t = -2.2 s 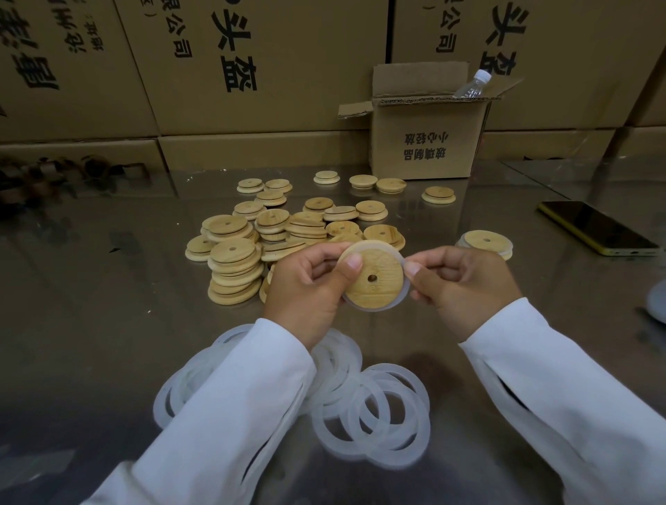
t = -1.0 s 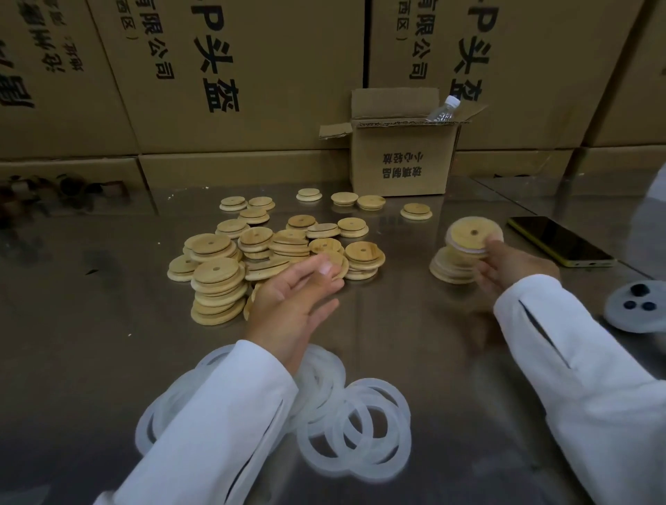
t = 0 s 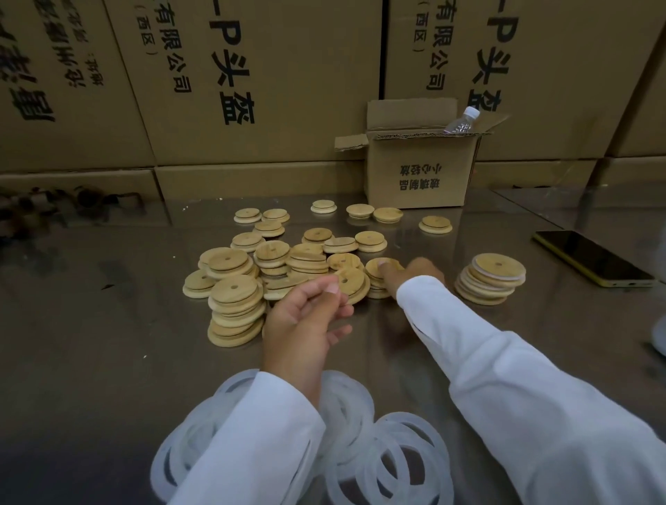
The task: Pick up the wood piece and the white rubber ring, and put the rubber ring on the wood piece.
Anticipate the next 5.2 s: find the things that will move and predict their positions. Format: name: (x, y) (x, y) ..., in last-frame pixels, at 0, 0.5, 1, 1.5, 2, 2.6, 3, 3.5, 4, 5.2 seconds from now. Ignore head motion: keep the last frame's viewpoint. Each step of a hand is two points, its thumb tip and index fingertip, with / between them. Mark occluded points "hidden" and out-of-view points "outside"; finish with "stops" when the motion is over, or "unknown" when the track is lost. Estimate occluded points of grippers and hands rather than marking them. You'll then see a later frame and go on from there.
round wooden lid with a hole: (382, 269) (372, 274) (357, 311) (350, 307) (342, 303) (376, 333) (380, 333) (380, 322) (377, 315) (379, 324)
white rubber ring: hidden hidden hidden (339, 404) (351, 376) (382, 322) (378, 321) (377, 314) (373, 306) (374, 316)
left hand: (334, 284)/(340, 275) (346, 279)/(336, 267) (353, 288)/(360, 280) (347, 284)/(352, 276) (337, 279)/(341, 273) (353, 284)/(372, 297) (367, 307)/(383, 297) (365, 301)/(381, 284) (366, 303)/(373, 284) (370, 313)/(372, 301)
right hand: (380, 258)/(404, 272) (359, 279)/(380, 255) (351, 393)/(365, 385) (337, 396)/(357, 402) (367, 352)/(368, 360) (401, 299)/(399, 302) (398, 299)/(399, 300) (399, 297)/(399, 300) (396, 303)/(403, 308) (400, 297)/(400, 304)

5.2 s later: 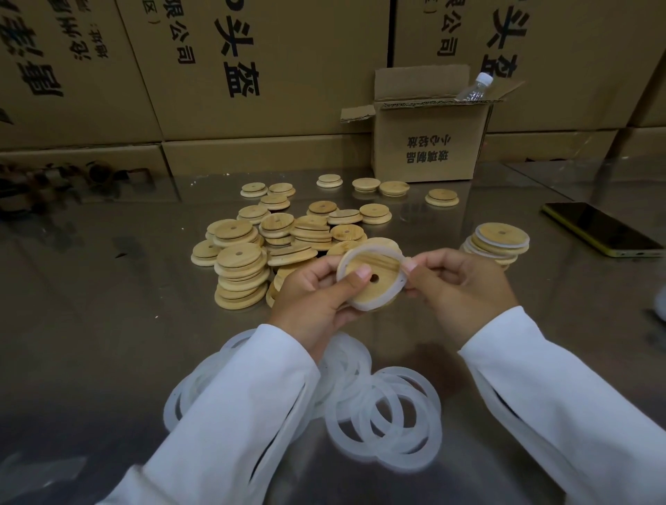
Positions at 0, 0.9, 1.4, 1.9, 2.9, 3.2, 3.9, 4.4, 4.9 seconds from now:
left hand: (367, 273)/(371, 263) (357, 267)/(370, 254) (363, 266)/(361, 252) (385, 288)/(381, 271) (378, 277)/(378, 261) (379, 276)/(380, 258) (380, 277)/(381, 258) (382, 270)/(375, 259) (371, 269)/(373, 250)

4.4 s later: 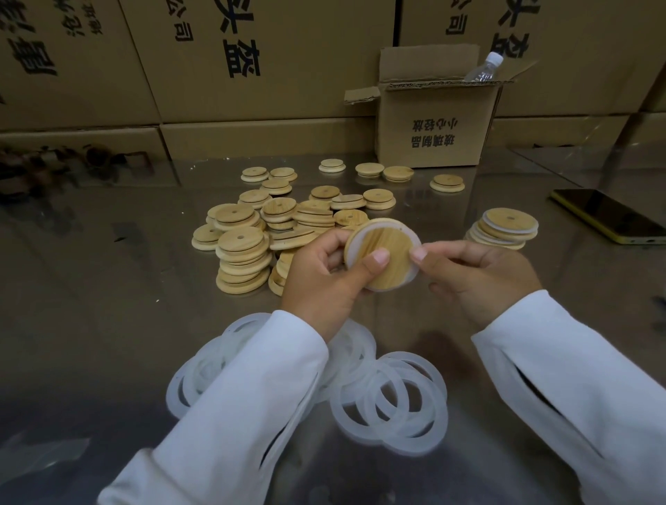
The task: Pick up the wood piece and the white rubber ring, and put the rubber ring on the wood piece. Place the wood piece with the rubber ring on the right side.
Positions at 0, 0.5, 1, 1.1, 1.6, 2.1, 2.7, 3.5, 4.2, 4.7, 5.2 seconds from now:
round wooden lid with a hole: (382, 255) (381, 253) (376, 251) (375, 251) (376, 255) (377, 255) (461, 252) (480, 263) (474, 248) stops
white rubber ring: (383, 255) (381, 254) (376, 251) (376, 251) (378, 256) (377, 256) (460, 256) (479, 266) (473, 250) stops
round wooden lid with a hole: (355, 237) (355, 237) (355, 237) (355, 237) (355, 237) (355, 237) (355, 237) (355, 237) (352, 227) (343, 238) (349, 253)
left hand: (390, 254)/(382, 242) (378, 252)/(379, 233) (373, 248)/(373, 240) (372, 246)/(372, 238) (375, 248)/(373, 242) (375, 251)/(375, 239) (362, 235)/(358, 229) (342, 234)/(346, 229) (337, 235)/(341, 227) (330, 239)/(332, 230) (303, 232)/(306, 223)
right hand: (407, 247)/(413, 251) (408, 248)/(407, 251) (407, 258)/(417, 247) (405, 258)/(418, 247) (408, 259)/(416, 251) (407, 260)/(419, 251) (478, 234)/(475, 240) (462, 266)/(480, 254) (349, 236)/(364, 221) (348, 247)/(346, 232) (338, 276)/(353, 221)

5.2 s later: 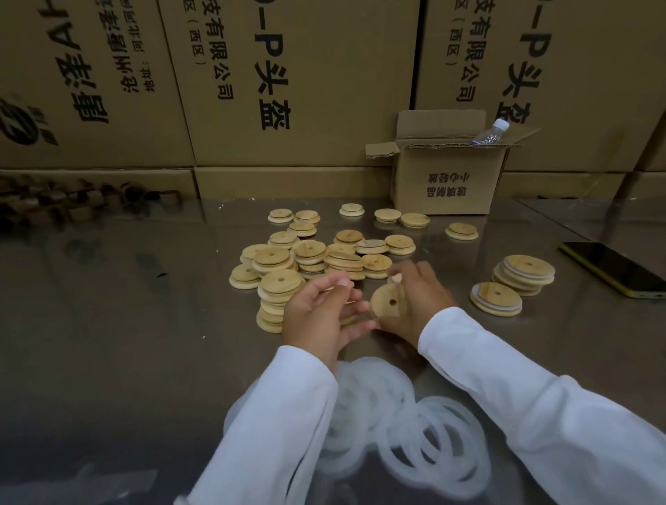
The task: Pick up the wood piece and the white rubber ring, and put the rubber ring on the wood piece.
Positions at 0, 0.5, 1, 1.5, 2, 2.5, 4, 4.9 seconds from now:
round wooden lid with a hole: (390, 302) (351, 340) (317, 304) (339, 318) (358, 324) (363, 319) (360, 303) (353, 318)
white rubber ring: hidden hidden (344, 383) (359, 313) (360, 318) (363, 312) (361, 299) (354, 318)
left hand: (348, 281)/(352, 274) (358, 313)/(362, 309) (306, 272)/(323, 275) (319, 274)/(342, 292) (346, 311)/(359, 294) (348, 306)/(361, 296) (344, 294)/(351, 284) (355, 314)/(358, 301)
right hand: (370, 319)/(383, 268) (348, 344)/(354, 289) (344, 361)/(343, 363) (376, 297)/(375, 297) (377, 297)/(375, 300) (382, 293)/(380, 296) (383, 290)/(382, 293) (375, 302)/(377, 306)

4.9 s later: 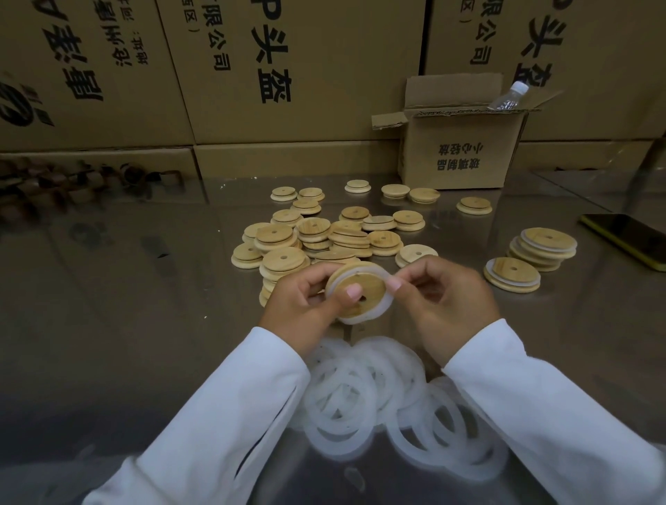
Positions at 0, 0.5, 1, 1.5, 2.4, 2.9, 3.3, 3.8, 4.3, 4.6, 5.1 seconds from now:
left hand: (361, 290)/(365, 276) (371, 285)/(365, 276) (359, 287)/(365, 281) (362, 279)/(359, 277) (366, 291)/(369, 282) (358, 287)/(362, 283) (352, 283)/(360, 273) (350, 279)/(357, 268) (352, 280)/(358, 271) (351, 281)/(357, 270) (358, 278)/(355, 269)

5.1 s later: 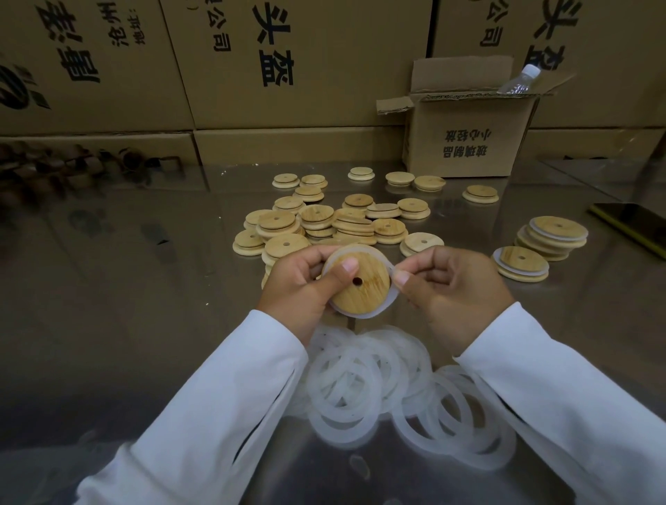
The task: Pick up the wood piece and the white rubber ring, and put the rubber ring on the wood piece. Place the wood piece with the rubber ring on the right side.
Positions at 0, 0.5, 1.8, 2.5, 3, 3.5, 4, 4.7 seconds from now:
round wooden lid with a hole: (359, 281) (358, 283) (523, 253) stops
white rubber ring: (360, 281) (359, 283) (523, 256) stops
round wooden lid with a hole: (389, 227) (389, 227) (389, 227) (387, 225) (348, 244) (343, 273) (341, 269) (372, 294)
white rubber ring: hidden hidden hidden hidden hidden hidden (343, 359) (372, 288)
left hand: (364, 264)/(361, 256) (353, 268)/(364, 260) (347, 255)/(354, 238) (306, 243)/(314, 234) (298, 239)/(303, 229) (341, 256)/(347, 264) (336, 253)/(344, 258) (363, 278)/(380, 268)
right hand: (387, 269)/(389, 272) (390, 266)/(387, 267) (540, 243)/(547, 253) (371, 222)/(387, 254) (364, 232)/(370, 247) (362, 298)/(374, 288) (342, 347)/(352, 348) (385, 264)/(388, 264)

